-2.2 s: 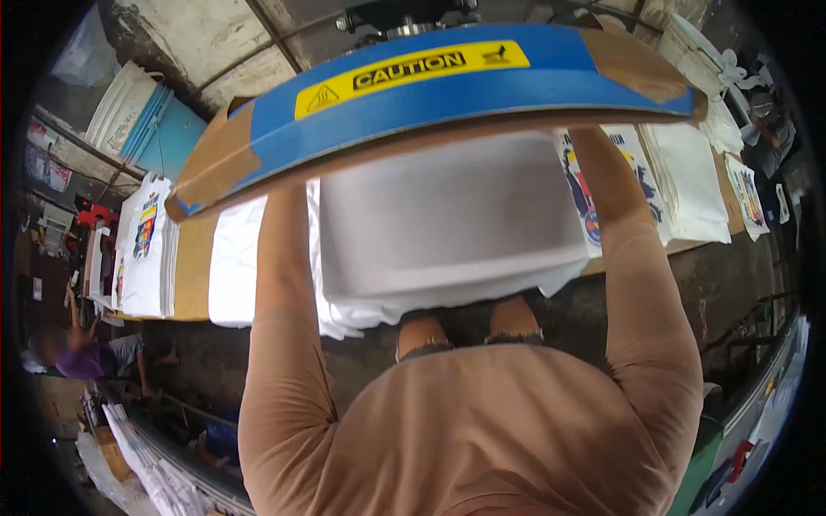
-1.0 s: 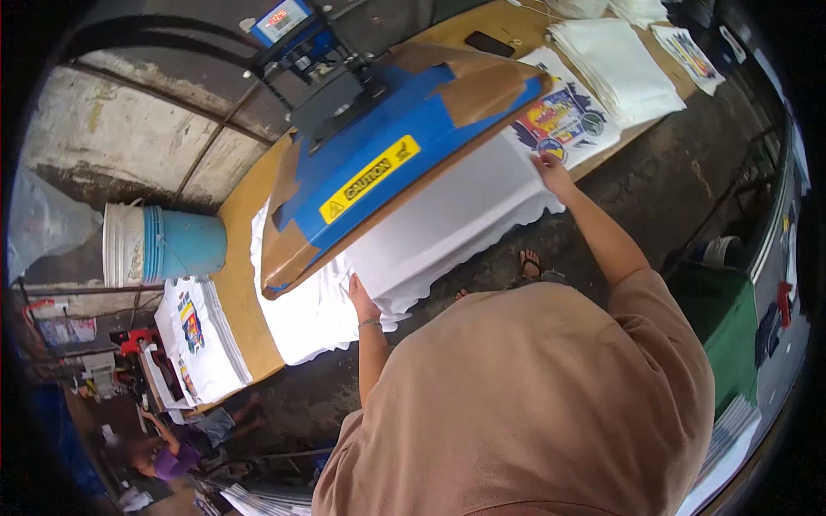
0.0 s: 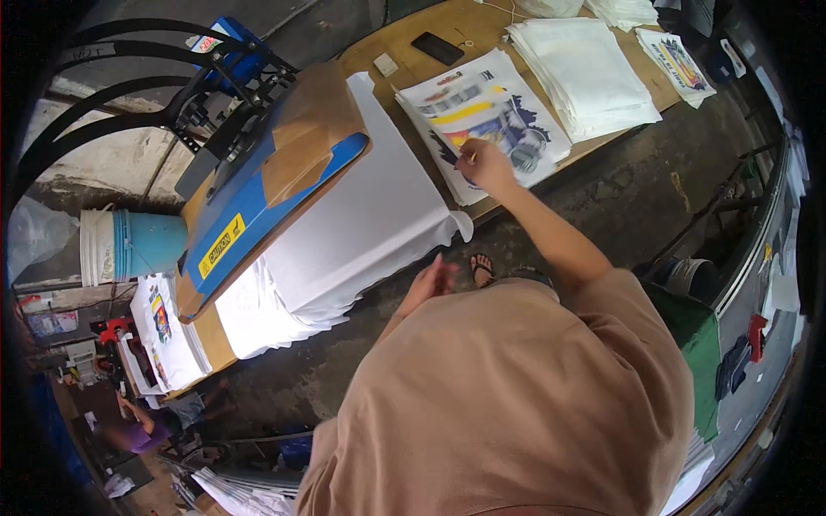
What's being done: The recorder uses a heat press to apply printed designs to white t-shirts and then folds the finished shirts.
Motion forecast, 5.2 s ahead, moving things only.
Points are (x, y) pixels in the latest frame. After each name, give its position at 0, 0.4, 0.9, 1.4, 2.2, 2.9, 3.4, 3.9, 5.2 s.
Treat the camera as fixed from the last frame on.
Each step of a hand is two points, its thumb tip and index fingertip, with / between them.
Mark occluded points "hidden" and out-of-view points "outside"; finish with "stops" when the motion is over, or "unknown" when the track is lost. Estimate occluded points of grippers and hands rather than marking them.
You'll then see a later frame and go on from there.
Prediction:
blue heat press upper platen with handle: (265, 187) (265, 187) (265, 187) (265, 187) (265, 187) (265, 187) (265, 187) (265, 187) (277, 219)
printed transfer paper sheet: (478, 123) (518, 155) (352, 253) (330, 219) (337, 203) (355, 197) (355, 197) (340, 207) (240, 368)
white t-shirt: (368, 219) (368, 219) (368, 219) (368, 219) (368, 219) (375, 265) (355, 280) (156, 355) (156, 355)
left hand: (435, 257)/(454, 270) (452, 187)/(471, 185) (323, 270)/(316, 276) (300, 247)/(289, 247) (298, 235)/(286, 234) (268, 259)/(277, 253) (258, 276)/(256, 263) (299, 273)/(290, 259) (98, 277)/(85, 271)
right hand: (464, 162)/(469, 156) (647, 201)/(644, 195) (459, 219)/(466, 219) (412, 176)/(427, 167) (408, 162)/(421, 156) (443, 141)/(435, 136) (463, 149)/(444, 124) (431, 189)/(421, 169) (205, 100)/(206, 65)

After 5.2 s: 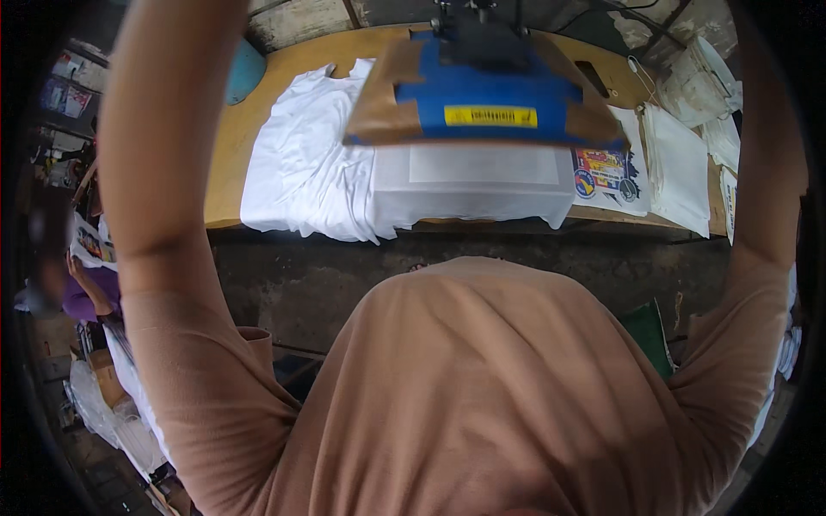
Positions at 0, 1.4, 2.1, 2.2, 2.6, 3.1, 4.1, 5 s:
blue heat press upper platen with handle: (484, 93) (460, 108) stops
white t-shirt: (310, 155) (310, 155) (282, 148) (277, 146) (257, 150) (232, 165) (167, 121) (134, 164)
left hand: outside (314, 217)/(315, 217) (295, 168)/(292, 170) (283, 165)/(283, 163) (255, 190)/(257, 193) (236, 146)/(246, 149) (132, 127)/(129, 121) (138, 144)/(133, 136)
right hand: outside (463, 283)/(459, 275) (372, 166)/(377, 173) (378, 165)/(382, 171) (376, 181)/(372, 183) (355, 119)/(363, 118) (385, 5)/outside (360, 44)/(345, 24)

